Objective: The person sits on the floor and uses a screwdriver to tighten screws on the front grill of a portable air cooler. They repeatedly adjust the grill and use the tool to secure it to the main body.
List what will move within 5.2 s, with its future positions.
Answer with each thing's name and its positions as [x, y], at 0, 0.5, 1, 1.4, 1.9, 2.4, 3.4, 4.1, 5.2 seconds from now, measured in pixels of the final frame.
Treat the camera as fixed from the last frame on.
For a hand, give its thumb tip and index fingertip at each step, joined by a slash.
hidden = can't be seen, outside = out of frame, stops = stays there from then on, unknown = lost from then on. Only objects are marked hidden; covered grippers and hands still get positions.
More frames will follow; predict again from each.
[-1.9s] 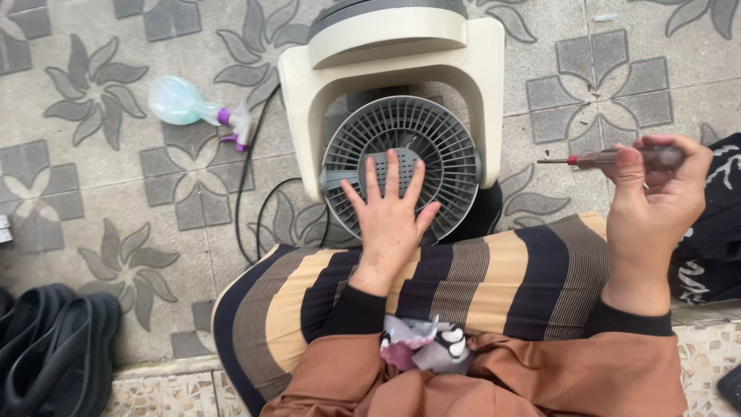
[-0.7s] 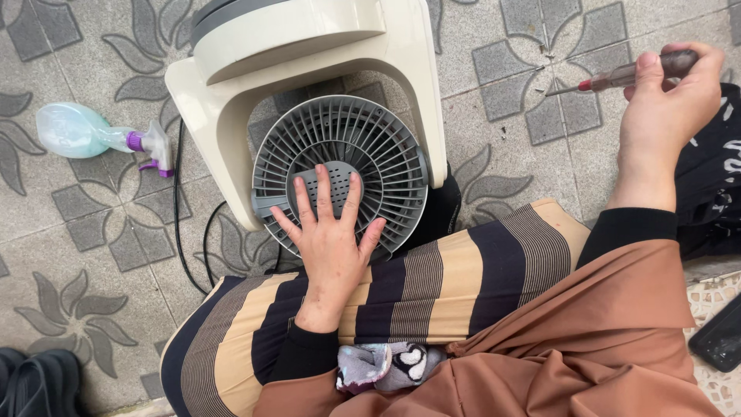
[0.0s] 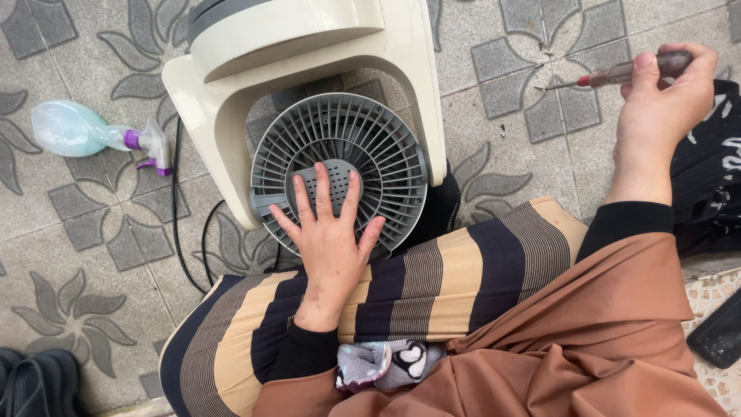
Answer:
screwdriver with translucent handle and red collar: [618, 74] [618, 73] [624, 71] [625, 107] [497, 196] [450, 198] [433, 205] [437, 205] [448, 205]
left hand: [384, 219]/[356, 175] [385, 219]/[357, 175] [384, 219]/[356, 175] [382, 218]/[354, 174] [385, 218]/[357, 175] [385, 218]/[356, 175] [387, 219]/[360, 184] [433, 219]/[426, 192] [378, 179]/[385, 165]
right hand: [641, 56]/[665, 49] [644, 55]/[663, 49] [653, 53]/[676, 44] [678, 104]/[660, 102] [524, 161]/[547, 169] [432, 179]/[469, 180] [408, 213]/[421, 178] [422, 221]/[449, 195] [441, 211]/[458, 182]

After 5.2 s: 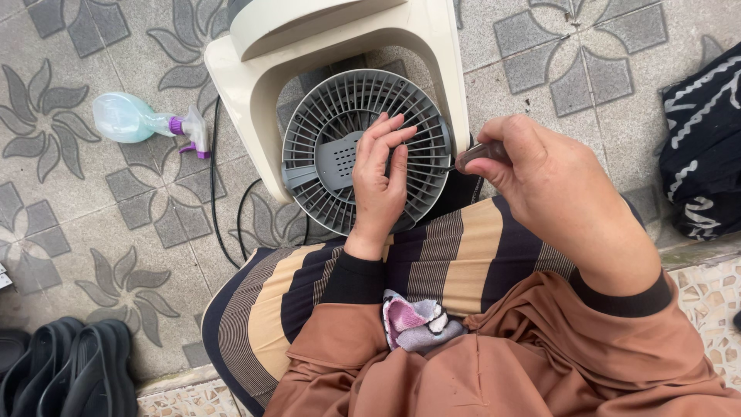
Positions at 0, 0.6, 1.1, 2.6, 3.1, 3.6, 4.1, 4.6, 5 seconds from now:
left hand: [405, 145]/[413, 131] [408, 147]/[413, 131] [408, 147]/[414, 131] [423, 172]/[439, 144] [426, 179]/[431, 177] [441, 210]/[441, 176] [439, 211]/[440, 176] [437, 209]/[434, 178] [404, 181]/[412, 167]
right hand: [470, 163]/[488, 131] [464, 171]/[483, 137] [465, 168]/[484, 135] [479, 170]/[467, 139] [470, 176]/[472, 139] [460, 175]/[477, 136] [471, 169]/[491, 127] [464, 172]/[481, 134] [458, 174]/[479, 134]

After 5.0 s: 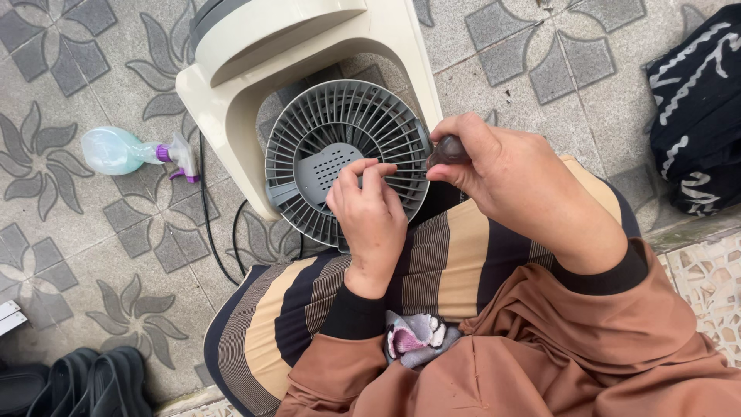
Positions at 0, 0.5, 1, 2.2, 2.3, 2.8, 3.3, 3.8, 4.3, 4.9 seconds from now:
screwdriver with translucent handle and red collar: [445, 152] [438, 159] [437, 176] [440, 185] [439, 178] [434, 178] [427, 170] [431, 178] [435, 180] [435, 173]
left hand: [386, 184]/[390, 169] [384, 179]/[388, 164] [431, 185]/[421, 165] [442, 194]/[426, 160] [437, 186]/[431, 161] [434, 182]/[423, 156] [437, 180]/[428, 155] [433, 178]/[428, 163] [438, 186]/[426, 158] [434, 183]/[420, 154]
right hand: [429, 174]/[444, 132] [424, 182]/[435, 141] [427, 203]/[424, 156] [426, 201]/[450, 170] [430, 201]/[446, 162] [417, 204]/[416, 162] [426, 200]/[420, 159] [430, 199]/[406, 165] [414, 204]/[425, 161] [422, 208]/[411, 159]

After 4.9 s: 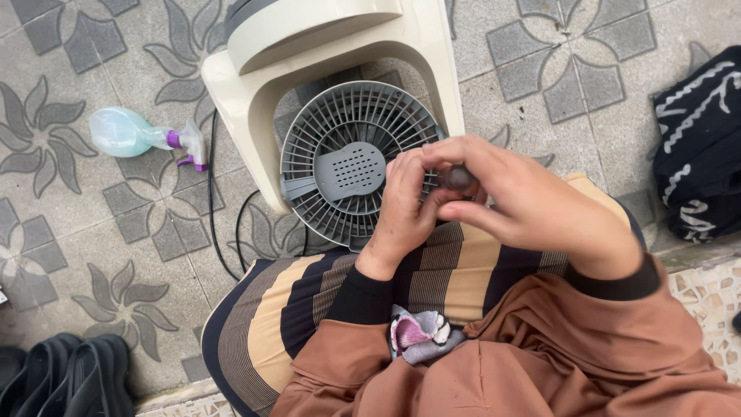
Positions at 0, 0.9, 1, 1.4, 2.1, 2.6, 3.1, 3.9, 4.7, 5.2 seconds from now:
screwdriver with translucent handle and red collar: [456, 177] [481, 164] [480, 173] [456, 173] [459, 173] [449, 175] [453, 177] [458, 186] [529, 201] [584, 236]
left hand: [449, 188]/[440, 159] [464, 183]/[456, 166] [462, 177]/[456, 167] [458, 186]/[451, 159] [449, 179]/[442, 170] [462, 198]/[444, 164] [454, 184]/[446, 166] [269, 165]/[243, 162] [219, 193]/[203, 190] [220, 189]/[204, 185]
right hand: [446, 208]/[438, 161] [470, 184]/[484, 146] [469, 187]/[472, 151] [463, 196]/[434, 162] [448, 199]/[430, 153] [427, 196]/[436, 162] [458, 190]/[423, 156] [490, 208]/[458, 189] [588, 239]/[572, 225] [559, 240]/[557, 246]

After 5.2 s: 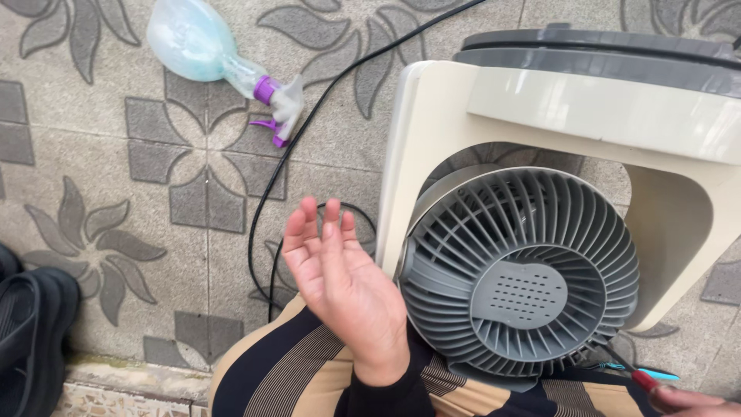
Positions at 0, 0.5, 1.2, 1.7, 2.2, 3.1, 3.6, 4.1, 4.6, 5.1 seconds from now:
screwdriver with translucent handle and red collar: [654, 388] [641, 398] [624, 412] [660, 377] [654, 352] [682, 402] [703, 386] [695, 390] [651, 370] outside
left hand: [326, 230]/[301, 210] [326, 228]/[302, 209] [329, 228]/[308, 210] [337, 217]/[314, 200] [338, 204]/[320, 187] [362, 191]/[351, 174] [635, 371]/[675, 361] [627, 353]/[645, 326] [617, 337]/[621, 321] [616, 319]/[647, 307]

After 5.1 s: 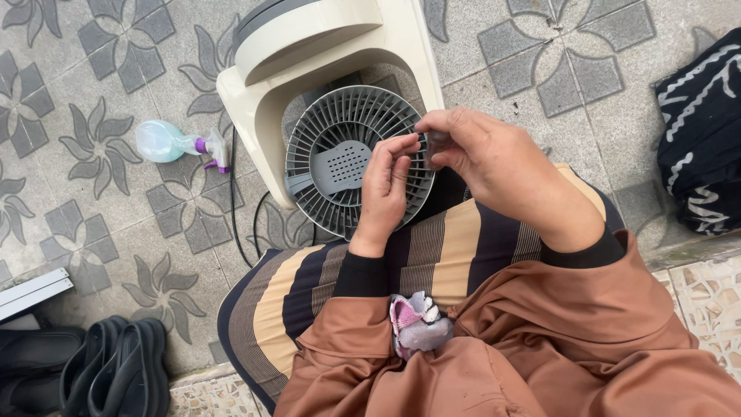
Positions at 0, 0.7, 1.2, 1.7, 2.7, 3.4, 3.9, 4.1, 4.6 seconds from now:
screwdriver with translucent handle and red collar: [435, 142] [421, 166] [425, 168] [429, 170] [424, 163] [454, 116] [660, 43] [651, 34] [643, 31]
left hand: [409, 156]/[414, 138] [433, 182]/[422, 153] [436, 181]/[423, 157] [439, 180]/[434, 156] [434, 179]/[429, 160] [430, 176]/[427, 155] [437, 173]/[436, 158] stops
right hand: [436, 156]/[425, 123] [410, 169]/[421, 150] [412, 174]/[428, 154] [433, 185]/[410, 162] [423, 191]/[415, 159] [439, 123]/[454, 107] [704, 18]/[689, 30] [688, 10]/[681, 21] [673, 8]/[680, 14]

